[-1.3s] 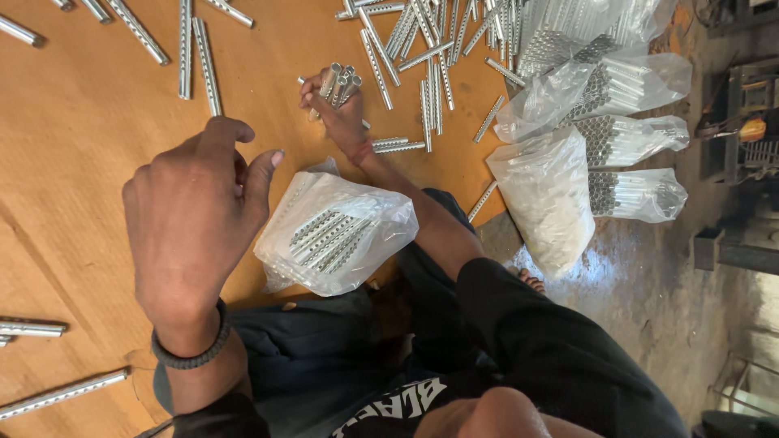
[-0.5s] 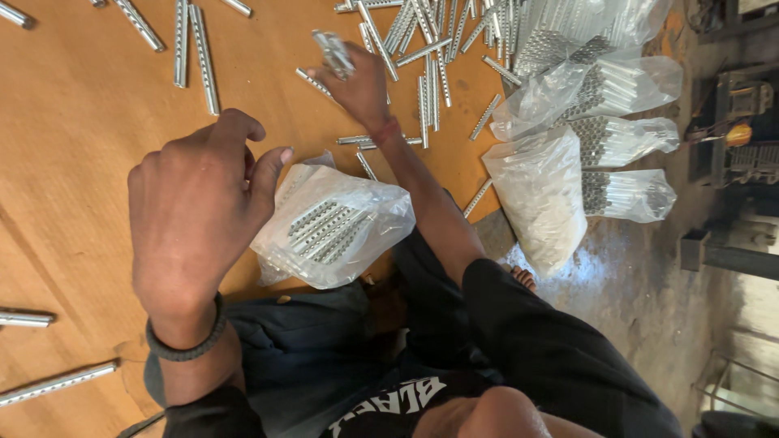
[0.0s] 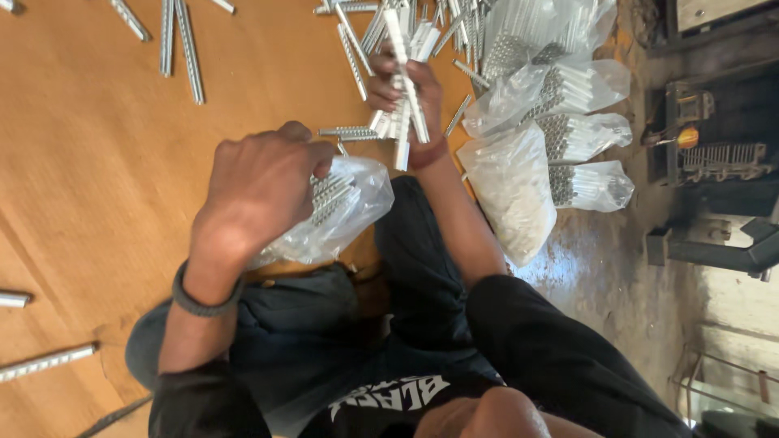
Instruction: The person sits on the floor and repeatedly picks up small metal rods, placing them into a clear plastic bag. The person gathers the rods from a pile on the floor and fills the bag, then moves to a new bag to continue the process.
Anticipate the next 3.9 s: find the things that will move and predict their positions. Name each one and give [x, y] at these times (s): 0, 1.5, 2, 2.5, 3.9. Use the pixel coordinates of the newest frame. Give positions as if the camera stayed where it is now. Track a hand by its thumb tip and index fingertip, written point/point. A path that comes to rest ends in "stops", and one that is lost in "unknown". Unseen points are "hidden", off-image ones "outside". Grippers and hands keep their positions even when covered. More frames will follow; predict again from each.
bunch of perforated metal rods: [348, 133] [347, 136] [354, 121] [402, 107] [411, 94]
left hand: [299, 179]/[318, 166] [292, 137]/[285, 88] [280, 124]/[274, 81] [289, 121]/[276, 76] [309, 137]/[291, 125]
right hand: [401, 66]/[382, 51] [365, 136]/[355, 120] [363, 137]/[371, 133] [384, 104]/[402, 100] [381, 96]/[387, 93]

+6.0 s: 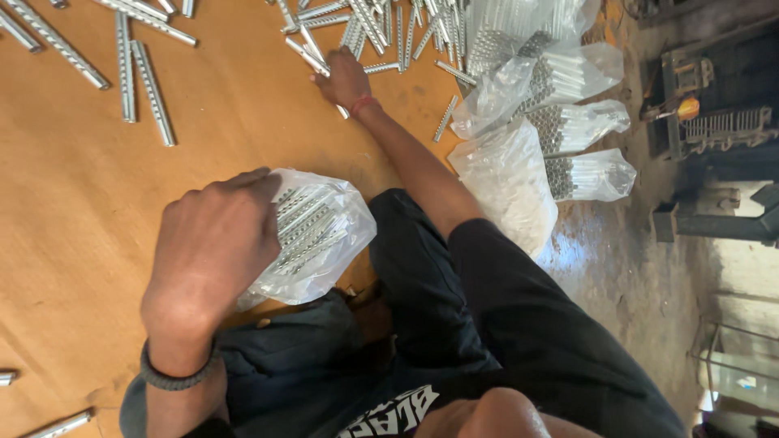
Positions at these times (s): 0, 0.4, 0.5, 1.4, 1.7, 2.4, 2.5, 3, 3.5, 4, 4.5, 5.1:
bunch of perforated metal rods: [319, 66] [374, 73] [366, 77] [386, 99] [392, 110] [427, 177] [405, 210] [312, 212] [306, 234] hidden hidden hidden
left hand: [262, 207]/[267, 195] [256, 215]/[263, 207] [261, 216]/[268, 206] [269, 209]/[272, 210] [266, 210]/[270, 209] [250, 220]/[276, 190] [246, 223]/[274, 192] [263, 242]/[283, 203] [266, 247]/[293, 205] [262, 212]/[269, 203] [257, 213]/[269, 204] [244, 185]/[254, 178]
right hand: [310, 74]/[326, 65] [365, 86]/[370, 72] [371, 82]/[375, 65] [352, 105]/[362, 97] [355, 110]/[364, 106] [349, 185]/[363, 180] [337, 228]/[341, 219] [331, 206]/[309, 182] [317, 238]/[280, 216] [336, 220]/[351, 178] [361, 197]/[360, 195] [358, 259]/[347, 249]

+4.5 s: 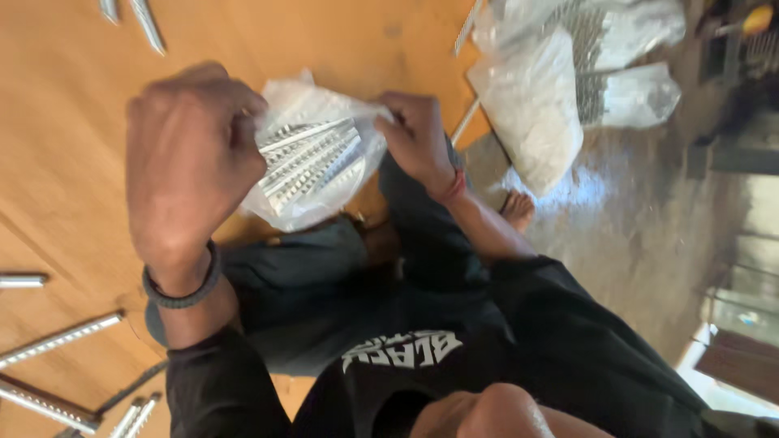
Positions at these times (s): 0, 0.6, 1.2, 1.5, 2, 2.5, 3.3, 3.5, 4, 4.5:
clear plastic bag of metal rods: [312, 156] [304, 132] [302, 138] [307, 131] [301, 125] [301, 125] [310, 124] [297, 133] [303, 141] [316, 126]
bunch of perforated metal rods: hidden hidden hidden hidden outside outside [435, 108] [370, 114] [296, 135] hidden
bunch of perforated metal rods: hidden hidden hidden hidden hidden hidden [363, 4] [363, 4] [363, 4] [393, 75]
left hand: [250, 105]/[263, 95] [236, 76]/[246, 68] [235, 68]/[244, 57] [249, 66]/[244, 48] outside [162, 26]/outside [252, 124]/[265, 89] [249, 125]/[255, 105] [245, 138]/[273, 100] [256, 121]/[277, 64]
right hand: [368, 103]/[366, 101] [365, 172]/[353, 160] [313, 142]/[290, 131] [378, 18]/[375, 14] outside outside [364, 96]/[382, 91] [310, 133]/[315, 122] [324, 126]/[270, 110] [404, 78]/[387, 55]

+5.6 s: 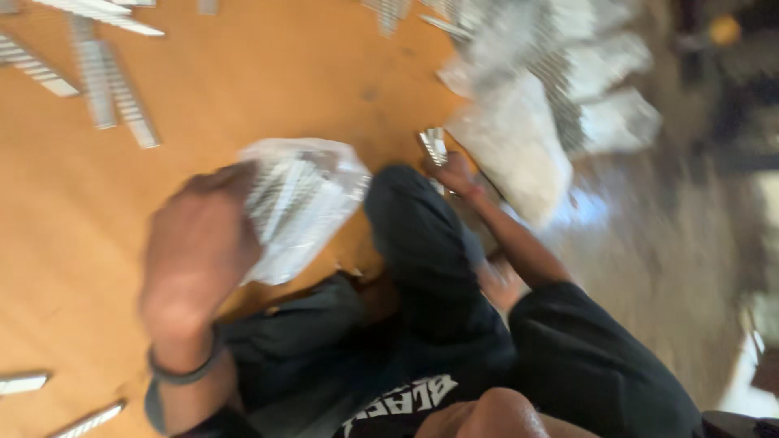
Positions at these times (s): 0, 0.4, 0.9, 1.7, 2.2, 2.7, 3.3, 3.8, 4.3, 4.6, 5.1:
clear plastic bag of metal rods: [302, 207] [298, 190] [303, 198] [306, 202] [302, 206] [277, 228] [287, 205] stops
bunch of perforated metal rods: [433, 151] outside [289, 80] [342, 70] [341, 88] [273, 225] hidden hidden hidden hidden hidden
bunch of perforated metal rods: hidden hidden hidden hidden hidden hidden hidden hidden hidden [345, 48] [362, 61]
left hand: [236, 216]/[254, 169] [242, 207]/[253, 156] [248, 224]/[255, 178] [254, 207]/[268, 165] [237, 209]/[248, 161] [218, 231]/[235, 174] [252, 232]/[246, 200] [117, 126]/[55, 100] [130, 116]/[72, 91] [138, 136]/[87, 105] [165, 122]/[113, 95]
right hand: [425, 160]/[434, 167] [138, 19]/outside [287, 108]/[294, 79] [319, 79]/[323, 72] [315, 96]/[316, 94] [301, 223]/[268, 209] [285, 258]/[260, 223] outside unknown

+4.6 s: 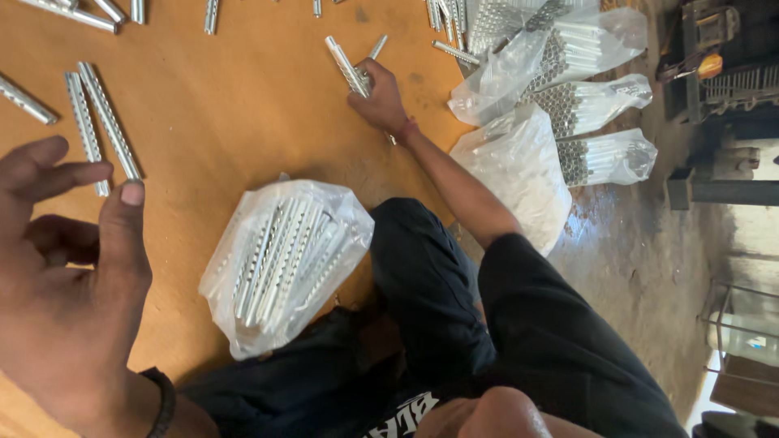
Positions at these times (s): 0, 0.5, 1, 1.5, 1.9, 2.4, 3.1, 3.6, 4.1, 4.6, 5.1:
clear plastic bag of metal rods: [286, 263] [286, 263] [286, 263] [286, 263] [296, 268] [280, 277] [286, 261] [292, 267] [336, 296] [307, 285] [467, 360]
bunch of perforated metal rods: [354, 75] [371, 89] [370, 99] [364, 99] [427, 169] [334, 284] hidden hidden hidden hidden hidden
left hand: [125, 206]/[62, 173] [163, 198]/[98, 174] [166, 194]/[106, 170] [225, 221]/[176, 200] [235, 313]/[261, 264] [229, 298]/[244, 255] [242, 313]/[242, 281] [305, 362]/[295, 375] [357, 396]/[344, 408] [324, 312]/[310, 307] [427, 366]/[413, 397]
right hand: [351, 88]/[356, 73] [350, 61]/[359, 79] [348, 94]/[353, 88] [339, 105]/[341, 107] [382, 165]/[395, 168] [294, 301]/[283, 306] [344, 262]/[316, 240] [372, 256]/[382, 238] [418, 319]/[436, 246] [347, 342]/[315, 310] outside

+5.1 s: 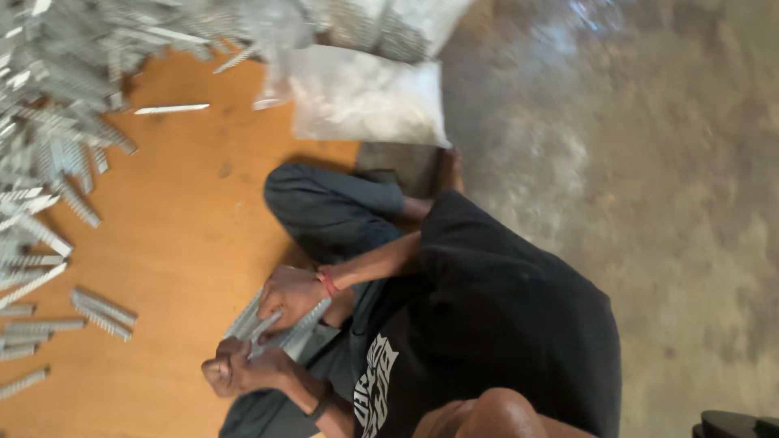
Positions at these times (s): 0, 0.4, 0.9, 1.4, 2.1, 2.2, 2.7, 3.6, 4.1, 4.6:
clear plastic bag of metal rods: [275, 322] [397, 167] [509, 29] [483, 31] [476, 40] [476, 40] [476, 40] hidden hidden hidden
plastic bag with white contents: [368, 97] [368, 97] [368, 97] [368, 97] [387, 99] [379, 103] [402, 124] hidden hidden hidden
left hand: [246, 343]/[238, 367] [420, 206]/[404, 220] [496, 15]/[492, 16] [458, 84]/[442, 65] [282, 427]/[278, 437] [287, 427]/[283, 437] [344, 223]/[327, 218] outside outside outside
right hand: [325, 365]/[300, 356] [448, 221]/[460, 195] outside outside [336, 120]/[328, 89] [340, 116]/[339, 95] [422, 130]/[435, 116] [303, 263]/[291, 256] [281, 320]/[274, 315] outside

